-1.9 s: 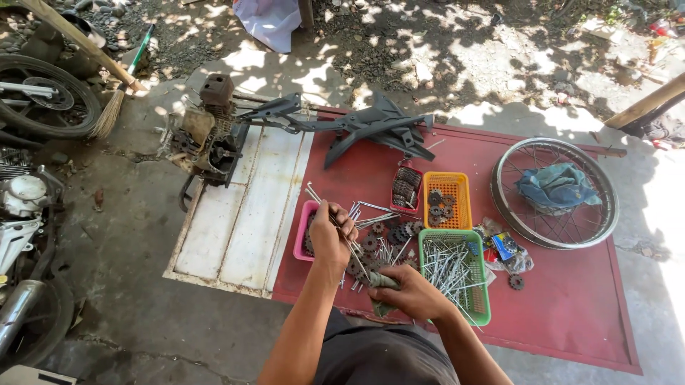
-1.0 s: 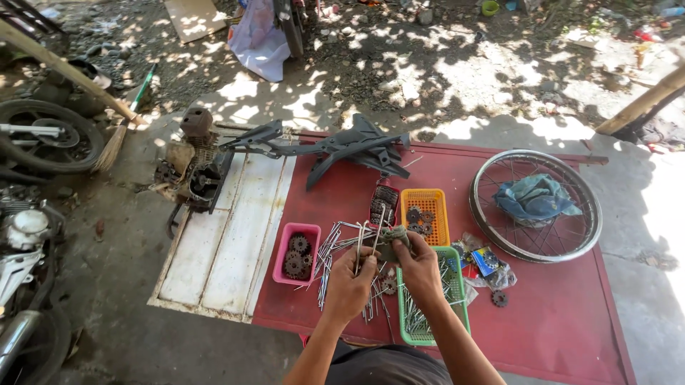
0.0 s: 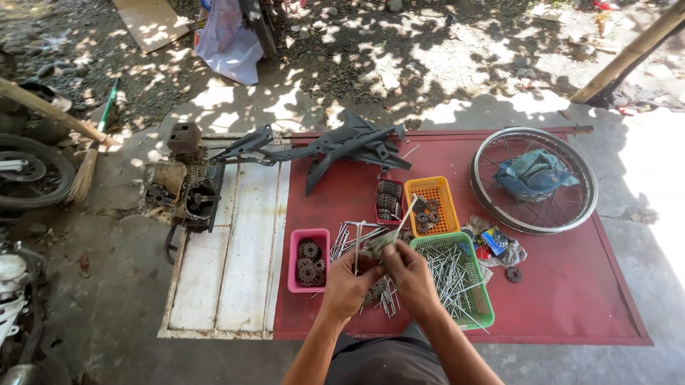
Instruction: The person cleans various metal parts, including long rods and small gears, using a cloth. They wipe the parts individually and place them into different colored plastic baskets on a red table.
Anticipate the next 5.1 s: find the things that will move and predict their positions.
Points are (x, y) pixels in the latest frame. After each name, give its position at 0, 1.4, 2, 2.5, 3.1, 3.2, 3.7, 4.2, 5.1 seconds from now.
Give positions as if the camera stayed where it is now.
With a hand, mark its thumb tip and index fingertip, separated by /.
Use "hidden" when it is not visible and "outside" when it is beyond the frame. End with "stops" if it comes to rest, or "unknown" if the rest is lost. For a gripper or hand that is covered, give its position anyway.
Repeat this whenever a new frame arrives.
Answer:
gray-green cloth rag: (380, 248) (445, 245) (372, 262) (437, 229) (408, 255) (418, 226) (373, 245) (436, 225) (421, 240)
thin metal wheel spoke: (400, 226) (446, 282) (393, 238) (430, 248) (415, 230) (423, 259) (384, 215) (422, 256) (427, 235)
thin metal wheel spoke: (356, 249) (423, 296) (351, 258) (388, 267) (394, 272) (402, 280) (355, 241) (391, 272) (400, 270)
thin metal wheel spoke: (356, 249) (422, 296) (350, 258) (387, 267) (393, 272) (401, 281) (354, 241) (390, 272) (399, 270)
left hand: (385, 270)/(386, 257) (443, 310)/(447, 313) (379, 280)/(377, 272) (407, 290)/(408, 293) (424, 287)/(424, 287) (425, 295)/(426, 300) (386, 259)/(386, 249) (404, 288)/(410, 294) (426, 285)/(426, 287)
right hand: (385, 250)/(372, 245) (454, 233)/(438, 230) (373, 267)/(365, 259) (453, 223)/(442, 218) (416, 245)/(403, 242) (425, 216)/(414, 214) (373, 253)/(364, 248) (443, 223)/(438, 224) (426, 236)/(415, 235)

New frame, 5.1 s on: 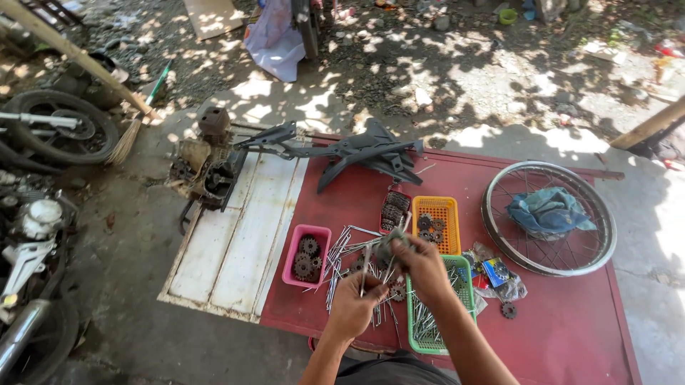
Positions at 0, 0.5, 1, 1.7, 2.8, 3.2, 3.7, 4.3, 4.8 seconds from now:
gray-green cloth rag: (391, 247) (350, 251) (388, 247) (492, 310) (391, 240) (367, 248) (388, 265) (424, 255) (357, 264)
thin metal wheel spoke: (397, 244) (371, 231) (384, 257) (471, 304) hidden hidden hidden hidden hidden
thin metal wheel spoke: (364, 272) (334, 242) (344, 263) (448, 279) (360, 248) (382, 235) (409, 247) (421, 286) (377, 240)
thin metal wheel spoke: (363, 272) (333, 241) (343, 263) (446, 278) (345, 248) (345, 254) (367, 282) (400, 293) (340, 267)
left hand: (386, 292)/(385, 293) (355, 269)/(360, 257) (358, 284)/(358, 287) (451, 288)/(465, 293) (349, 263)/(359, 272) (362, 266)/(363, 275) (389, 291)/(391, 295) (409, 317)/(418, 320) (359, 291)/(363, 284)
right hand: (396, 245)/(387, 242) (351, 256)/(346, 250) (389, 251)/(384, 246) (481, 308)/(477, 313) (396, 234)/(385, 230) (377, 256)/(364, 250) (386, 270)/(381, 273) (434, 251)/(424, 250) (358, 272)/(357, 276)

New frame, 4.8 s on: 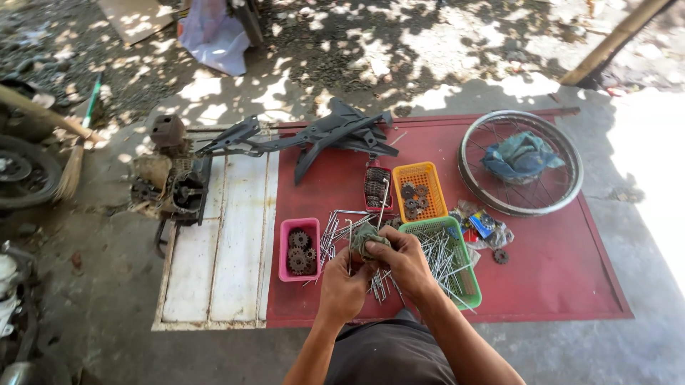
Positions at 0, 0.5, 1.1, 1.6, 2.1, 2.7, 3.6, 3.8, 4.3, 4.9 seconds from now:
gray-green cloth rag: (367, 240) (379, 244) (432, 224) (429, 227) (394, 236) (393, 251) (477, 258) (463, 258) (367, 285) (394, 281)
thin metal wheel spoke: (381, 212) (393, 232) (428, 255) (435, 252) (410, 213) (416, 234) hidden hidden hidden hidden
thin metal wheel spoke: (350, 247) (348, 257) (398, 262) (422, 268) (375, 244) (377, 244) (454, 270) (456, 284) (373, 269) (407, 263)
left hand: (375, 266)/(377, 259) (368, 282)/(365, 280) (418, 286)/(424, 287) (434, 286)/(442, 285) (398, 265)/(399, 263) (395, 275)/(400, 266) (463, 270)/(473, 279) (468, 289)/(468, 298) (375, 319)/(374, 314) (396, 310)/(400, 309)
right hand: (370, 248)/(370, 252) (380, 246)/(377, 241) (442, 224)/(436, 222) (437, 225)/(427, 232) (395, 243)/(391, 246) (392, 260)/(391, 260) (484, 262)/(471, 260) (467, 259)/(461, 256) (372, 289)/(367, 288) (395, 294)/(392, 281)

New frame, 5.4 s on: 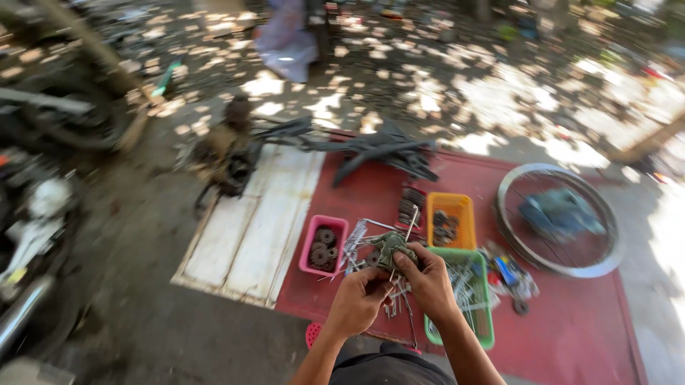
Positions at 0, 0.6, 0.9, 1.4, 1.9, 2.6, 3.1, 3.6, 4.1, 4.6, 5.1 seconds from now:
gray-green cloth rag: (394, 251) (350, 327) (358, 308) (379, 246) (405, 265) (433, 256) (419, 286) (445, 254) (469, 311) (490, 317) (407, 278)
thin metal wheel spoke: (406, 238) (351, 304) (360, 297) (386, 245) (419, 258) (435, 271) (427, 264) (452, 245) (468, 292) hidden hidden
left hand: (390, 289)/(396, 286) (381, 349)/(375, 359) (380, 348)/(384, 343) (378, 291)/(383, 289) (391, 294)/(397, 297) (426, 312)/(431, 316) (439, 312)/(435, 306) (448, 292)/(444, 290) (460, 325)/(461, 327) (454, 325)/(447, 322) (376, 295)/(378, 299)
right hand: (397, 256)/(391, 255) (361, 331)/(351, 331) (366, 310)/(356, 308) (382, 250)/(374, 245) (406, 270)/(403, 267) (436, 259)/(430, 258) (425, 291)/(423, 292) (445, 259)/(441, 254) (465, 312)/(467, 310) (485, 311)/(487, 312) (408, 279)/(408, 280)

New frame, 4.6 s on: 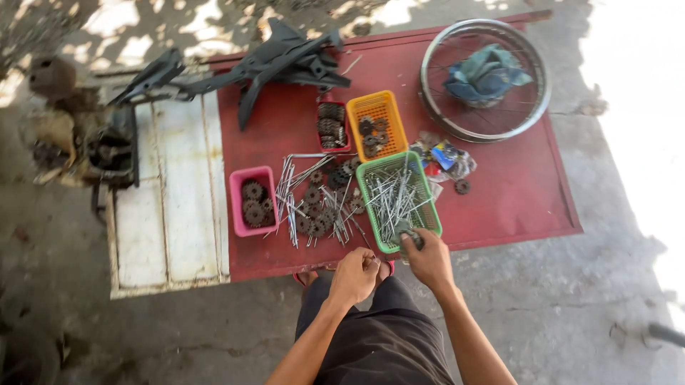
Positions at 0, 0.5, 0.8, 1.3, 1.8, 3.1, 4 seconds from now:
gray-green cloth rag: (411, 240) (336, 218) (292, 215) (289, 219) (309, 187) (261, 207) (314, 216)
small rusty sprocket gear: (305, 225) (305, 225) (305, 225) (293, 236) (292, 214) (269, 211) (313, 220)
left hand: (377, 264)/(373, 259) (312, 245)/(316, 246) (289, 235)/(294, 241) (289, 226)/(290, 234) (283, 202)/(282, 203) (238, 195)/(267, 184) (284, 209)/(324, 180)
right hand: (404, 238)/(409, 235) (335, 219)/(338, 217) (292, 215)/(292, 213) (291, 220)/(289, 216) (310, 187)/(308, 181) (274, 212)/(259, 200) (325, 222)/(308, 216)

